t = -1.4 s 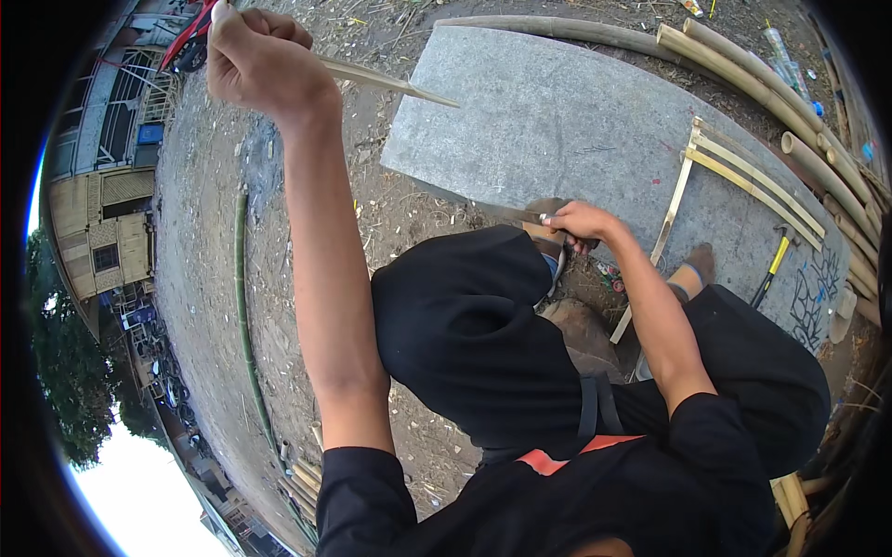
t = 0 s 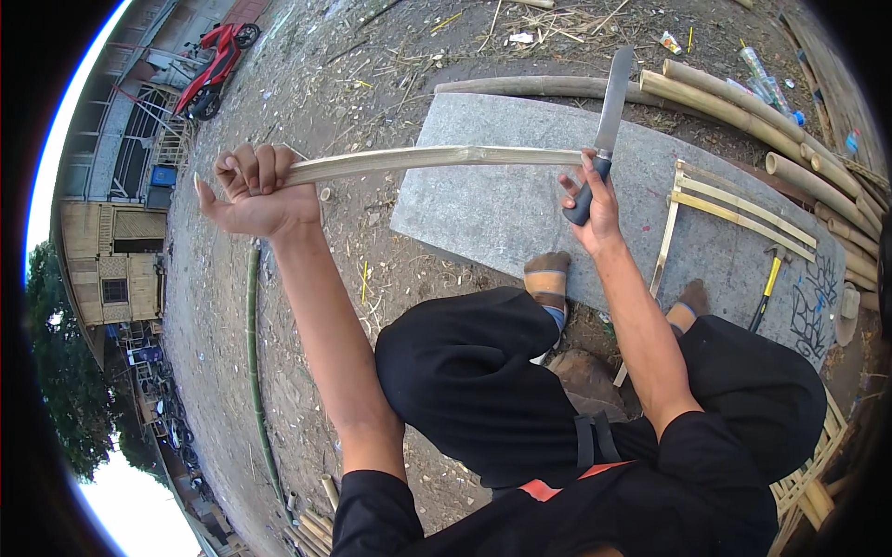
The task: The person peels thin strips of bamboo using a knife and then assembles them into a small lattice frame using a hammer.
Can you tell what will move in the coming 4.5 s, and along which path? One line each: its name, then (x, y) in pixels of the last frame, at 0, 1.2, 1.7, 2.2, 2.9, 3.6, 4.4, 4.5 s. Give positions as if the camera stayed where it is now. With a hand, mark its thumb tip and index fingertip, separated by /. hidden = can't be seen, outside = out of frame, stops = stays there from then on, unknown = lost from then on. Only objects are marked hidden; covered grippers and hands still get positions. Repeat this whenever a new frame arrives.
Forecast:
long thin bamboo strip: (418, 156) (426, 116) (421, 146) (380, 174) (375, 178) (380, 174) (374, 180) (372, 179)
black-handled knife: (605, 139) (382, 49) (380, 67) (443, 198) (395, 212) (432, 212) (418, 207) (408, 207)
left hand: (194, 185)/(232, 168) (385, 106)/(394, 44) (411, 124)/(376, 78) (341, 149)/(332, 140) (332, 157)/(322, 148) stops
right hand: (587, 162)/(586, 155) (431, 138)/(422, 105) (421, 154)/(410, 115) (443, 238)/(462, 233) (405, 251)/(418, 239) (439, 245)/(447, 236) (437, 241)/(437, 228) (431, 243)/(430, 228)

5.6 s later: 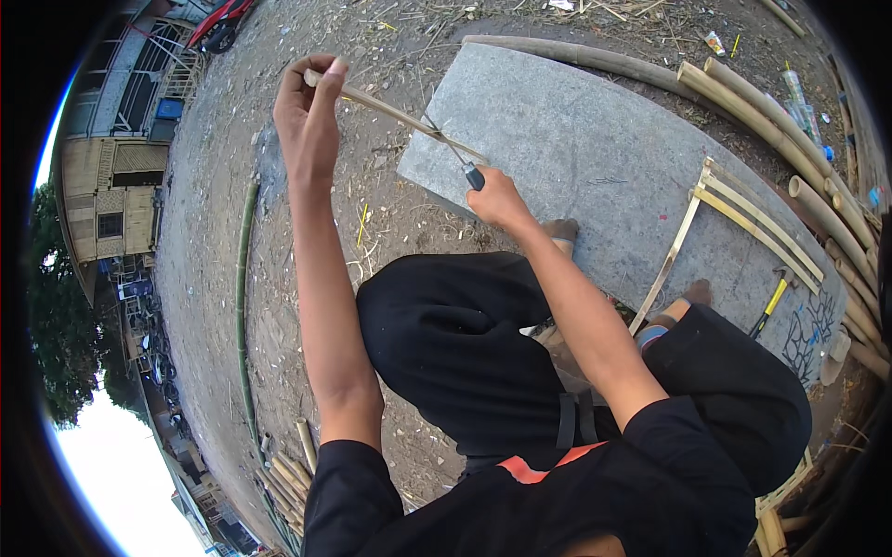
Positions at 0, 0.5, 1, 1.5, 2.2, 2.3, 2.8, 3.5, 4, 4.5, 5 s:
black-handled knife: (454, 152) (397, 127) (392, 124) (437, 148) (439, 149) (421, 141) (458, 130) (444, 122) (444, 135) (479, 136) (439, 139)
left hand: (336, 59)/(336, 56) (283, 63)/(303, 67) (286, 62)/(302, 60) (265, 82)/(279, 77) (275, 86)/(284, 84) (278, 84)/(285, 82) (285, 77)/(294, 71) (283, 81)/(288, 74) (282, 76)/(290, 68) (286, 68)/(293, 62) (286, 82)/(291, 73)
right hand: (476, 192)/(476, 186) (421, 181)/(436, 166) (436, 188)/(444, 173) (449, 194)/(460, 173) (455, 191)/(469, 170) (457, 192)/(471, 174) (473, 176)/(486, 172) (461, 177)/(473, 171) (465, 184)/(477, 180) (490, 178)/(500, 180) (451, 191)/(464, 188)

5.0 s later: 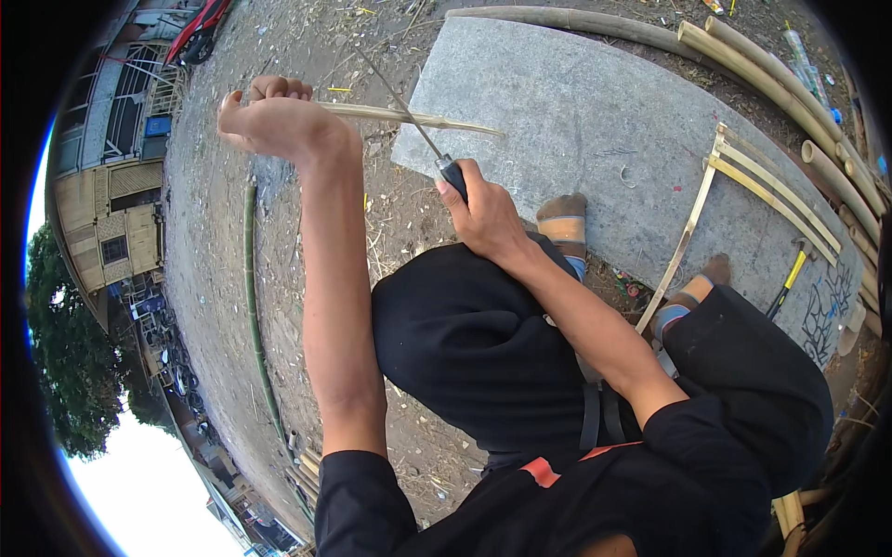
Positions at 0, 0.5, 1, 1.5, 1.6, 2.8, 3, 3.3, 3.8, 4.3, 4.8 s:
black-handled knife: (420, 130) (453, 134) (517, 160) (470, 132) (471, 130) (512, 162) (510, 162) (508, 163) (479, 154) (429, 153) (393, 145)
left hand: (238, 101)/(244, 89) (244, 106)/(249, 94) (252, 96)/(247, 89) (240, 102)/(239, 91) (243, 99)/(241, 87) (236, 103)/(244, 76) (233, 101)/(243, 75) (228, 113)/(236, 92) (227, 113)/(238, 95) (229, 116)/(242, 103) (226, 131)/(240, 117)
right hand: (439, 186)/(454, 180) (454, 171)/(466, 170) (512, 178)/(522, 179) (475, 166)/(486, 173) (478, 165)/(489, 172) (509, 195)/(522, 194) (509, 199)/(523, 200) (509, 203)/(521, 200) (499, 205)/(507, 201) (456, 189)/(467, 191) (435, 194)/(452, 194)

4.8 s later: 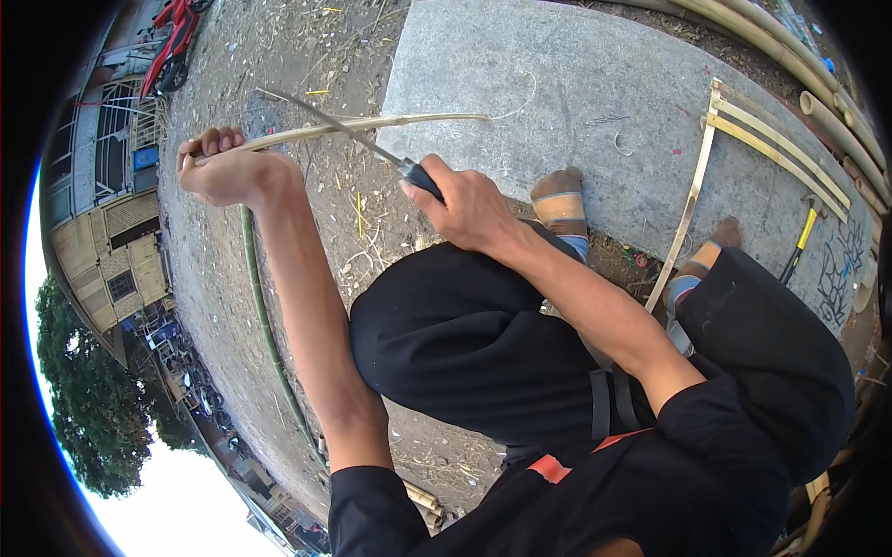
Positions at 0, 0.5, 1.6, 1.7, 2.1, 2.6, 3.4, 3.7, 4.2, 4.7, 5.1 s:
long thin bamboo strip: (341, 127) (334, 115) (331, 103) (334, 105) (337, 103) (332, 113) (338, 93) (341, 99) (344, 94) (342, 101) (340, 100)
black-handled knife: (365, 142) (429, 130) (433, 113) (438, 110) (441, 115) (370, 115) (447, 107) (444, 106) (453, 102) stops
left hand: (189, 162)/(199, 145) (193, 143)/(203, 125) (197, 118)/(208, 97) (199, 116)/(211, 94) (200, 117)/(209, 96) (198, 121)/(206, 102) (204, 111)/(213, 92) (202, 104)/(213, 85) (199, 111)/(212, 90) stops
right hand: (417, 187)/(437, 184) (429, 166)/(448, 164) (449, 153)/(466, 158) (456, 147)/(465, 161) (454, 157)/(475, 158) (415, 175)/(435, 167) (465, 153)/(485, 154) (455, 141)/(471, 156) (467, 143)/(477, 160) (468, 150)/(487, 152) (478, 154)/(494, 156)

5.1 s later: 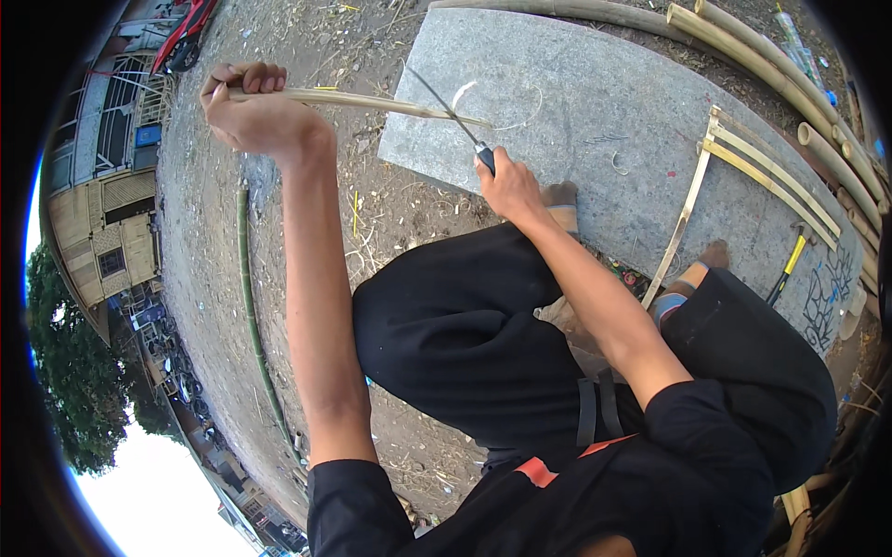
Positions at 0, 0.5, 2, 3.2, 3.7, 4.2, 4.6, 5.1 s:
long thin bamboo strip: (357, 100) (356, 102) (358, 101) (352, 98) (347, 106) (351, 109) (343, 108) (339, 110)
black-handled knife: (457, 118) (461, 124) (472, 130) (482, 135) (488, 150) (489, 144) (464, 145) (442, 130)
left hand: (224, 93)/(235, 76) (223, 96)/(235, 80) (219, 89)/(234, 75) (222, 90)/(237, 73) (217, 100)/(229, 87) (214, 103)/(225, 90) (206, 108)/(221, 90) (208, 106)/(222, 88)
right hand: (479, 165)/(494, 168) (478, 165)/(496, 170) (486, 171)/(501, 172) (493, 176)/(505, 182) (492, 175)/(504, 180) (498, 182)/(512, 190) (483, 191)/(493, 193) (462, 174)/(470, 183)

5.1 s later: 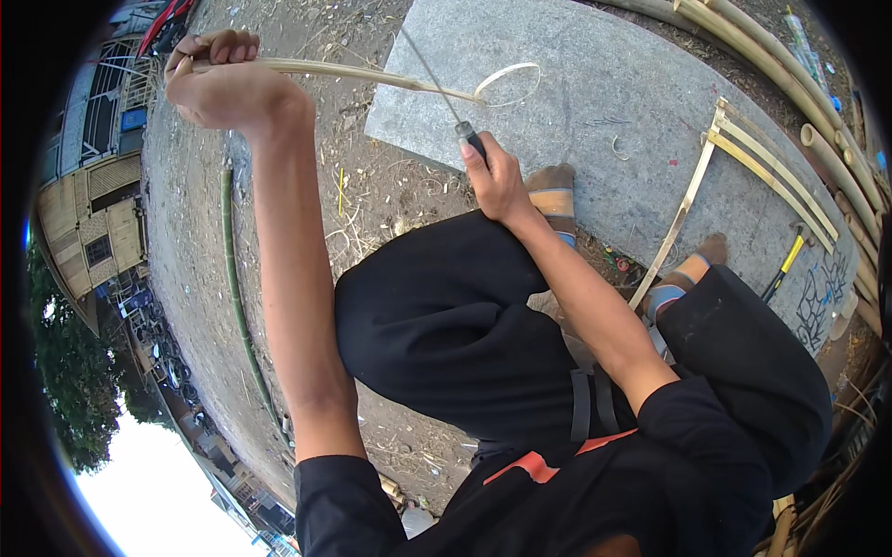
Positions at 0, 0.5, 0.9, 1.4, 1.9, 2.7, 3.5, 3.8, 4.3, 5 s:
long thin bamboo strip: (334, 70) (348, 61) (354, 59) (353, 61) (363, 56) (354, 57) (347, 69) (347, 70) (365, 57) (380, 48)
black-handled knife: (446, 99) (469, 99) (497, 111) (501, 120) (503, 119) (498, 127) (477, 120) (478, 121) (501, 117) (520, 125)
left hand: (186, 68)/(203, 46) (190, 61)/(211, 37) (201, 52)/(215, 36) (195, 57)/(214, 36) (202, 48)/(222, 27) (196, 53)/(211, 35) (181, 81)/(199, 61) (183, 73)/(197, 61) (207, 47)/(221, 33) (221, 29)/(238, 19)
right hand: (465, 146)/(472, 156) (484, 152)/(489, 163) (502, 146)/(506, 162) (510, 145)/(500, 169) (508, 151)/(506, 168) (495, 159)/(509, 165) (491, 159)/(496, 175) (491, 163)/(496, 177) (509, 154)/(515, 169) (523, 153)/(532, 171)

